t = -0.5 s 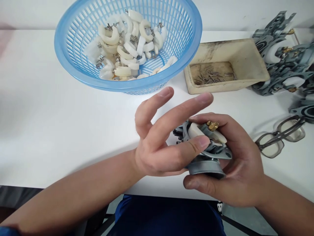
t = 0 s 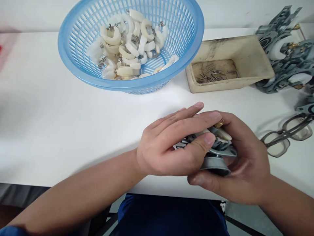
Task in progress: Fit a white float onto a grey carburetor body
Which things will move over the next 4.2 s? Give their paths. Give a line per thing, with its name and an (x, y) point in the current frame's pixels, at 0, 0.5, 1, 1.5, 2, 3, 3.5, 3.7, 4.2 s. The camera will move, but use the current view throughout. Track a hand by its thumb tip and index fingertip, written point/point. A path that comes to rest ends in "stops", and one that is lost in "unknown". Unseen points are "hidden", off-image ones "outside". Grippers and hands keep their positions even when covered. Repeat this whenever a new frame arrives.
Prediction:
grey carburetor body with white float: (210, 148) (206, 145) (200, 140) (201, 145) (196, 137) (196, 138) (186, 130) (194, 132) outside
left hand: (203, 159)/(208, 144) (205, 168)/(210, 145) (205, 154)/(205, 143) (200, 151)/(208, 145) (204, 154)/(207, 128) (206, 155)/(207, 131) (193, 139)/(197, 122) (194, 139)/(191, 131) (190, 130)/(193, 125)
right hand: (180, 182)/(196, 130) (186, 175)/(194, 119) (214, 138)/(219, 124) unknown

